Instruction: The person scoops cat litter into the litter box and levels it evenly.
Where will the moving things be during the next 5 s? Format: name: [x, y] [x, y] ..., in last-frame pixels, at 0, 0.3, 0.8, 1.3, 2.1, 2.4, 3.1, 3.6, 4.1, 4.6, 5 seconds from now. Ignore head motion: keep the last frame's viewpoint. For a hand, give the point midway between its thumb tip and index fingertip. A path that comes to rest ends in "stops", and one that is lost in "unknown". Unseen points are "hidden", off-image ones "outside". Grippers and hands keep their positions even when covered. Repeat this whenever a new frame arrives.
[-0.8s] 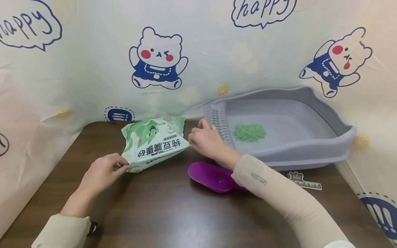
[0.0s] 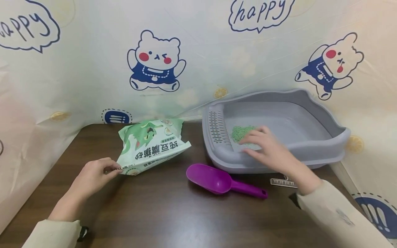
white bag sealing clip: [287, 181] [287, 181] [287, 181] [291, 181] [291, 182] [293, 186] [289, 186] [280, 185] [270, 180] [259, 165] [242, 149]
right hand: [235, 148] [281, 161] [294, 177] [290, 181] [290, 181] [289, 181] [288, 187] [278, 185] [270, 182] [257, 169] [240, 152]

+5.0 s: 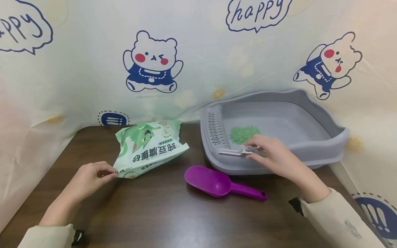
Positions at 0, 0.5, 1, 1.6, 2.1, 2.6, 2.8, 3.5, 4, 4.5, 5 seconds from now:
white bag sealing clip: [241, 152] [215, 142] [199, 142] [191, 145] [187, 147] [179, 150] [175, 152] [165, 156] [157, 158] [152, 160] [150, 161]
right hand: [239, 153] [215, 143] [198, 141] [191, 144] [189, 144] [183, 146] [179, 148] [167, 153] [159, 155] [152, 157] [149, 159]

